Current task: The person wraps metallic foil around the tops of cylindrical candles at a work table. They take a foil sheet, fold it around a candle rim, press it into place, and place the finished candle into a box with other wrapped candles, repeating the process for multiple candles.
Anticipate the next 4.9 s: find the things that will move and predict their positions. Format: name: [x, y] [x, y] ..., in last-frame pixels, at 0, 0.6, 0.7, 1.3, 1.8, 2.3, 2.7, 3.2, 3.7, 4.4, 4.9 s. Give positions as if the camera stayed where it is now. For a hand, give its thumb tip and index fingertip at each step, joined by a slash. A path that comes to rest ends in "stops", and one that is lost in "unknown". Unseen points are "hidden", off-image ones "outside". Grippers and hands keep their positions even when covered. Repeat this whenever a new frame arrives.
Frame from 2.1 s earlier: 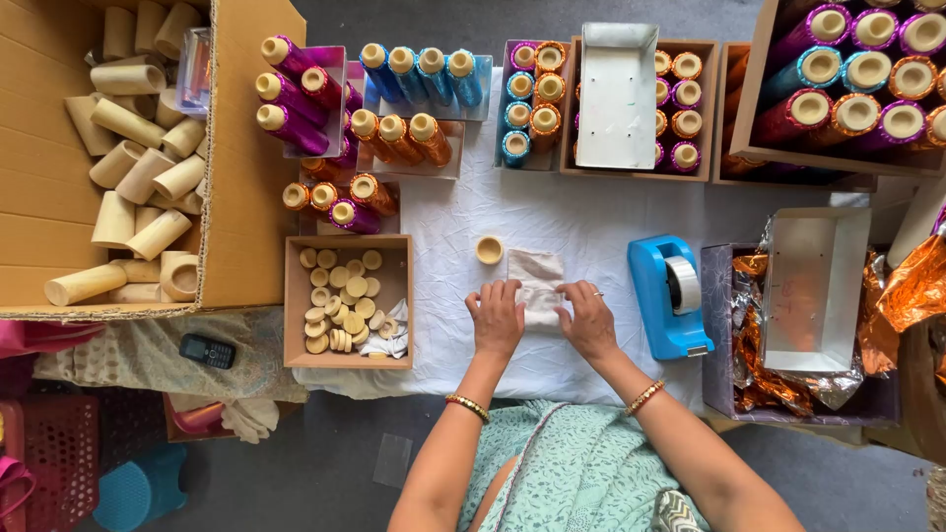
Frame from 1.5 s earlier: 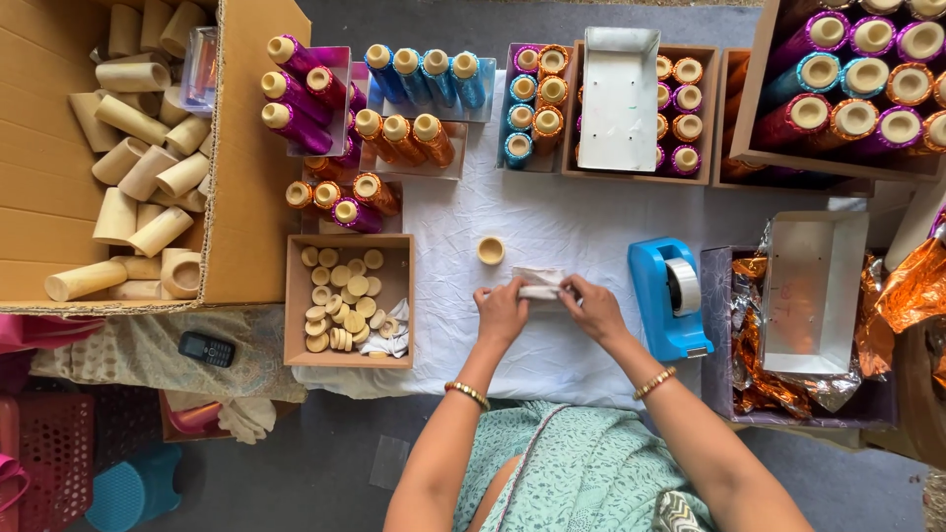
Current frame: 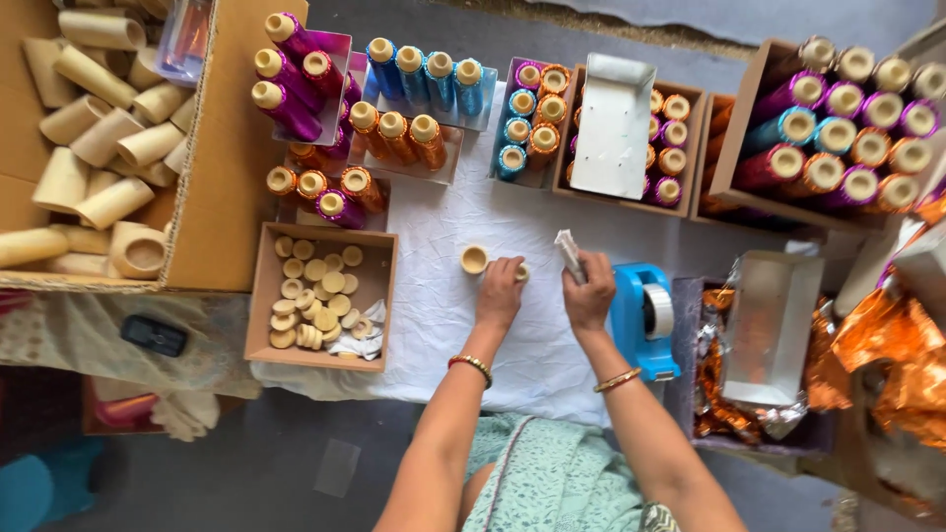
small white cloth: [569, 254] [528, 278] [529, 277] [527, 269] [533, 268] [566, 278] [537, 277] [517, 264] [539, 240] [540, 242] [546, 287]
right hand: [568, 266]/[574, 255] [535, 288]/[532, 286] [536, 289]/[533, 285] [533, 283]/[526, 266] [546, 277]/[535, 262] [567, 297]/[568, 293] [541, 295]/[540, 289] [530, 280]/[519, 270] [552, 259]/[542, 245] [557, 262]/[544, 248] [556, 297]/[554, 292]

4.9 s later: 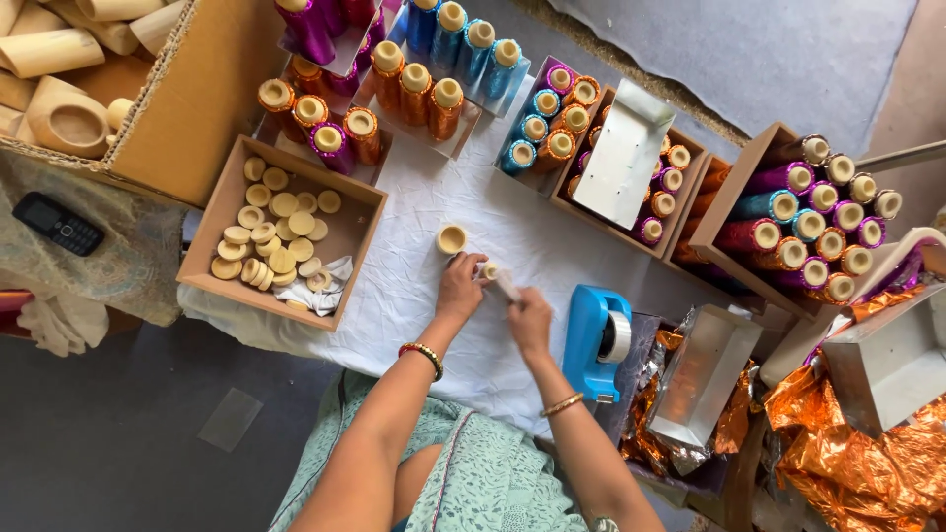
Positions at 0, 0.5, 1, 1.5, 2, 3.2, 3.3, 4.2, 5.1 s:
small white cloth: [507, 288] [501, 269] [484, 256] [527, 267] [499, 275] [482, 271] [482, 271] [488, 267] [506, 273]
left hand: [487, 279]/[486, 262] [480, 277]/[487, 266] [485, 270]/[481, 256] [489, 280]/[483, 254] [484, 272]/[483, 259] [477, 258]/[477, 246] [478, 260]/[477, 248] [477, 264]/[485, 251] [488, 277]/[492, 251]
right hand: [514, 299]/[513, 295] [508, 288]/[502, 274] [498, 277]/[487, 263] [534, 279]/[536, 263] [507, 298]/[498, 273] [490, 274]/[474, 253] [488, 272]/[476, 254] [495, 277]/[487, 264] [513, 281]/[509, 265]

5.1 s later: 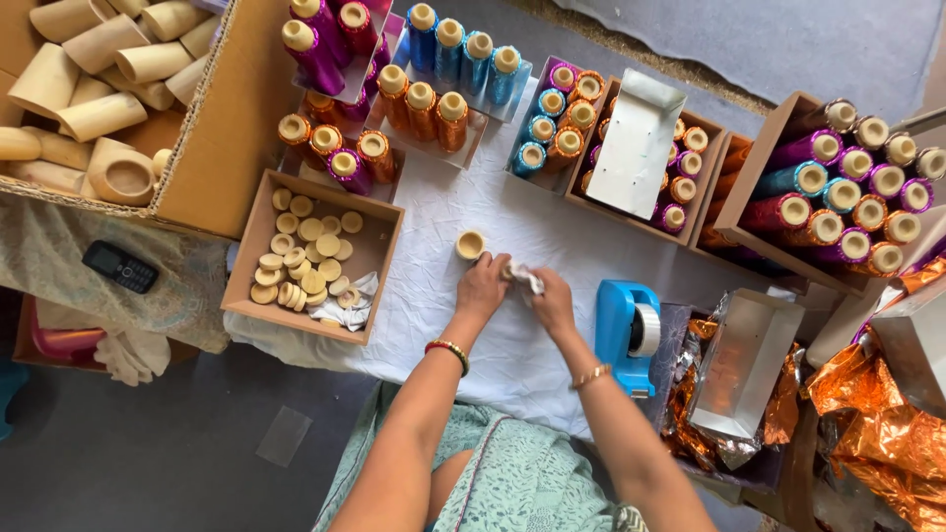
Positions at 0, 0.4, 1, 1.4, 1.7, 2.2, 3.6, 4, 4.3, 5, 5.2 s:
small white cloth: [526, 279] [541, 304] [503, 279] [529, 279] [498, 282] [533, 266] [519, 290] [511, 266] [513, 300] [517, 293] [540, 283]
right hand: [534, 287]/[528, 271] [540, 305]/[538, 296] [508, 284]/[499, 268] [534, 286]/[525, 274] [503, 285]/[490, 275] [538, 276]/[530, 261] [521, 298]/[517, 287] [513, 279]/[513, 260] [521, 311]/[511, 299] [525, 306]/[515, 290] [538, 288]/[539, 278]

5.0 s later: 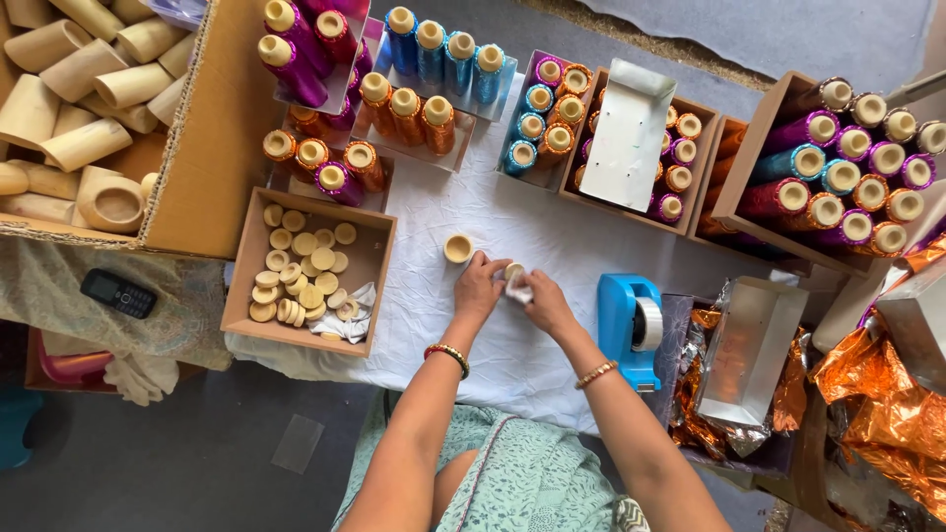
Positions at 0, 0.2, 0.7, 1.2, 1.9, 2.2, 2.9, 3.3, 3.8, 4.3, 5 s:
small white cloth: [519, 290] [541, 278] [513, 286] [508, 268] [561, 262] stops
small round wooden cap: [514, 272] [517, 264] [516, 262] [518, 257] [521, 248] stops
orange and silver foil sheet: hidden hidden hidden hidden hidden [757, 403] [726, 386] [752, 417] [678, 389] [607, 323] [494, 302]
left hand: [505, 284]/[510, 262] [512, 284]/[510, 256] [499, 280]/[509, 255] [503, 274]/[502, 253] [478, 259]/[479, 237] [474, 264]/[474, 240] [495, 307]/[504, 271] [560, 341]/[576, 321] [614, 357]/[612, 345] [556, 299]/[558, 293] [465, 300]/[448, 268]
right hand: [528, 302]/[517, 287] [540, 283]/[540, 273] [521, 296]/[510, 279] [511, 270]/[507, 257] [544, 316]/[542, 297] [679, 378]/[668, 366] [715, 394]/[735, 392] [735, 424]/[741, 419] [600, 405]/[602, 396] [606, 352]/[607, 333] [496, 304]/[490, 304]

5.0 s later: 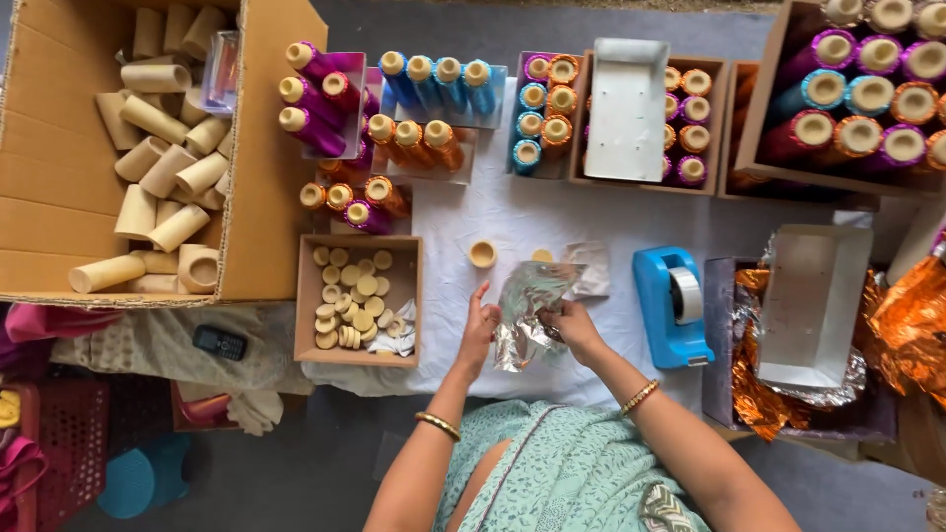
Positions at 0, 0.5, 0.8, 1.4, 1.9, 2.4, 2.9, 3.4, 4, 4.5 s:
hollow-ended wooden cylinder candle: [482, 254] [482, 254] [494, 255] [542, 258] [522, 261] [529, 312] [518, 322] [516, 320] [513, 315] [518, 308]
orange and silver foil sheet: [532, 312] [513, 309] [511, 328] [515, 290] [514, 293] [514, 288] [508, 286] [507, 285] stops
left hand: [504, 313]/[489, 286] [484, 303]/[478, 279] [491, 313]/[490, 295] [516, 311]/[516, 278] [507, 317]/[509, 285] [511, 319]/[509, 285] [508, 354]/[517, 326] [519, 336]/[522, 332] [523, 328]/[519, 318] [525, 317]/[523, 307]
right hand: [541, 313]/[537, 314] [547, 275]/[550, 258] [494, 271]/[484, 235] [541, 274]/[555, 229] [531, 280]/[520, 254] [537, 332]/[529, 303] [538, 344]/[529, 318] [537, 368]/[524, 314] [538, 338]/[525, 302] [533, 327]/[530, 297]

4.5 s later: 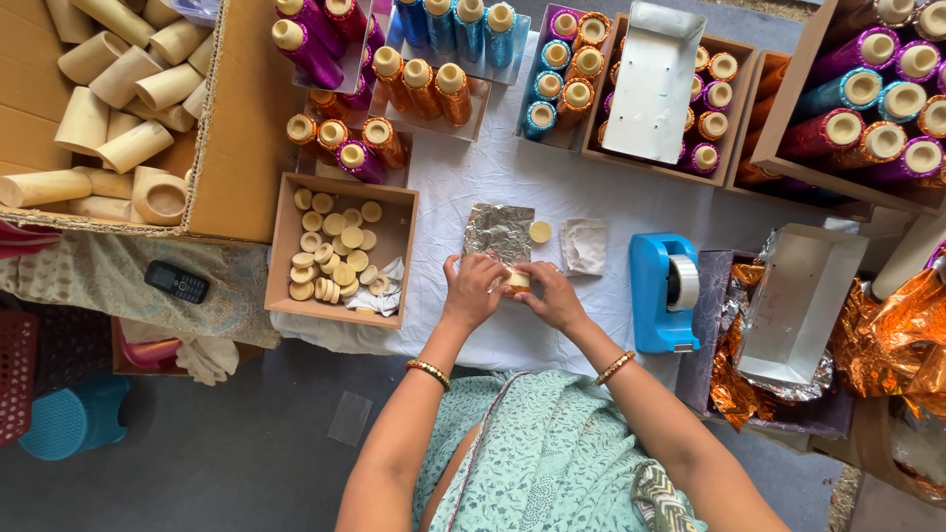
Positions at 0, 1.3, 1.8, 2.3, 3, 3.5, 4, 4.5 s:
hollow-ended wooden cylinder candle: [503, 278] [497, 256] [500, 242] stops
left hand: [507, 287]/[506, 276] [504, 267]/[515, 250] [505, 255]/[510, 238] [512, 259]/[508, 227] [512, 251]/[506, 223] [514, 247]/[506, 221] [510, 247]/[502, 224] [496, 227]/[487, 211]
right hand: [514, 298]/[514, 267] [526, 273]/[519, 247] [521, 265]/[525, 235] [526, 256]/[530, 227] [517, 214]/[520, 208] [525, 221]/[521, 216] [517, 247]/[517, 210] [516, 250]/[515, 226]

